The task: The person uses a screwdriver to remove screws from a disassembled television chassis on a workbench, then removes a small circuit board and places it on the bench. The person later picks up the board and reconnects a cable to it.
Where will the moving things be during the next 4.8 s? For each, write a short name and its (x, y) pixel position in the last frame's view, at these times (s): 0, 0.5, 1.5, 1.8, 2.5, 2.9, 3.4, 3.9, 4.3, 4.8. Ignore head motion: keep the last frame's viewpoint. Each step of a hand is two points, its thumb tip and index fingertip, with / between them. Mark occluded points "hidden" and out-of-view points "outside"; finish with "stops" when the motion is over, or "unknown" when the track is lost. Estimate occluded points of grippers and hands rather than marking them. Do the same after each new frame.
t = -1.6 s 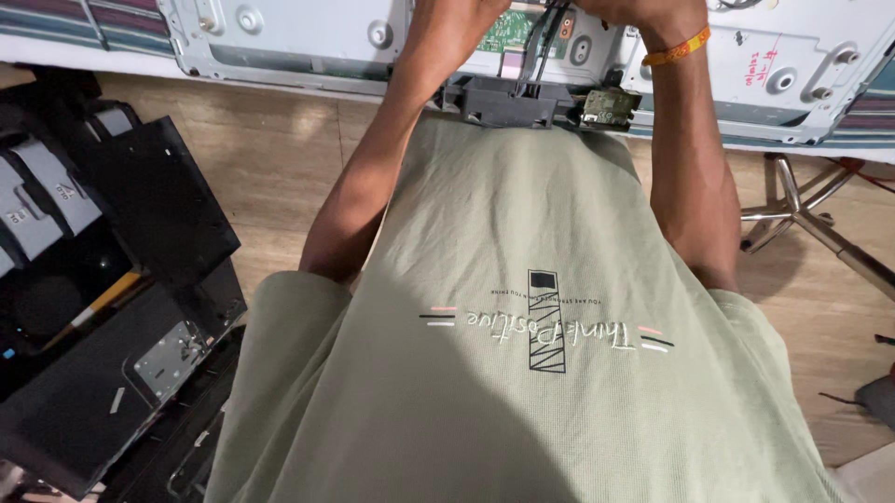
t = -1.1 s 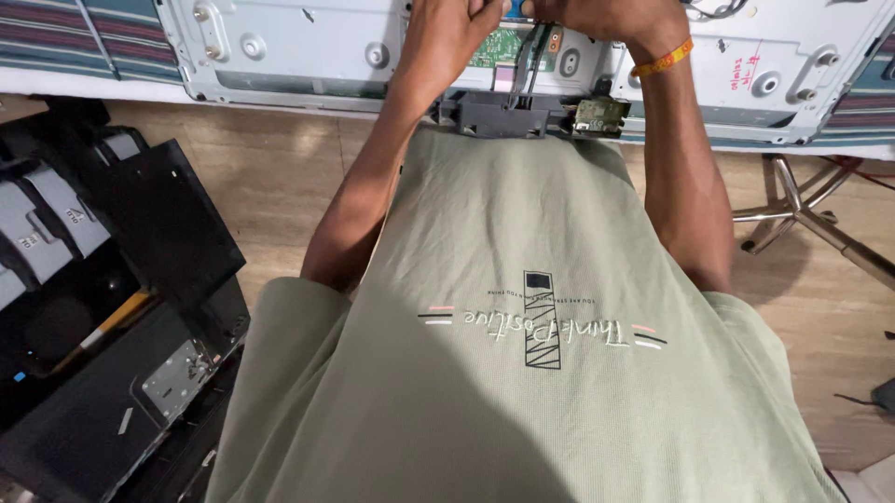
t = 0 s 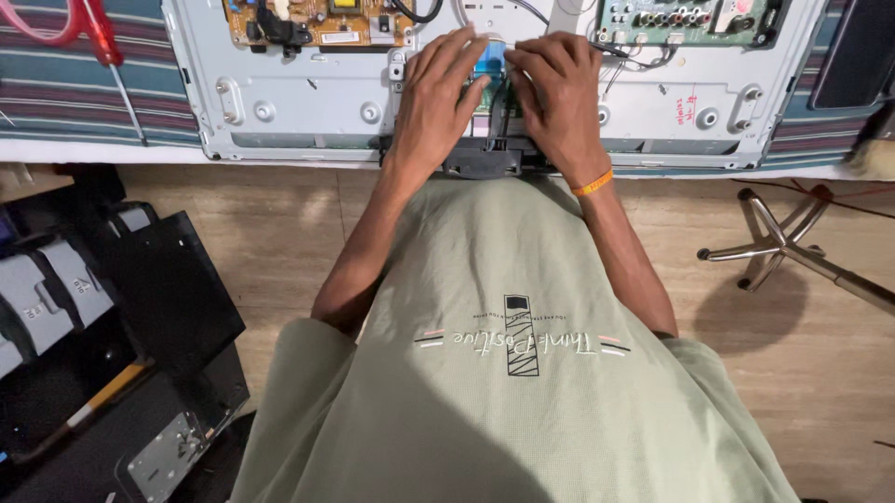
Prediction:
thin black and blue wire: (529, 10) (529, 10) hidden hidden (488, 12) (497, 5) outside outside (557, 20) (551, 63)
left hand: (484, 79)/(481, 38) (468, 89)/(461, 59) (496, 107)/(492, 78) (472, 99)/(466, 72) (446, 61)/(439, 41) (455, 63)/(451, 42) (481, 62)/(478, 26) (508, 47)/outside (545, 44)/(546, 21) (515, 87)/(514, 74)
right hand: (519, 77)/(510, 55) (569, 36)/(572, 11) unknown

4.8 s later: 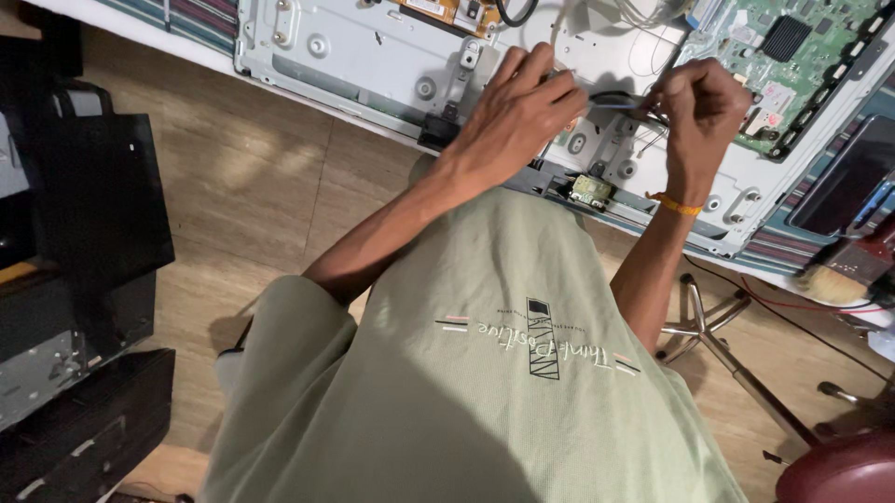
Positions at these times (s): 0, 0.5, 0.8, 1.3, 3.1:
thin black and blue wire: (613, 106) (536, 68) (526, 64) hidden hidden
left hand: (570, 115)/(574, 103) (485, 79)/(500, 42) (540, 125)/(549, 94) outside (558, 440)/(594, 473)
right hand: (673, 72)/(665, 86) (617, 81)/(617, 81) (561, 97)/(581, 64) (515, 65)/(518, 39) (553, 82)/(554, 61)

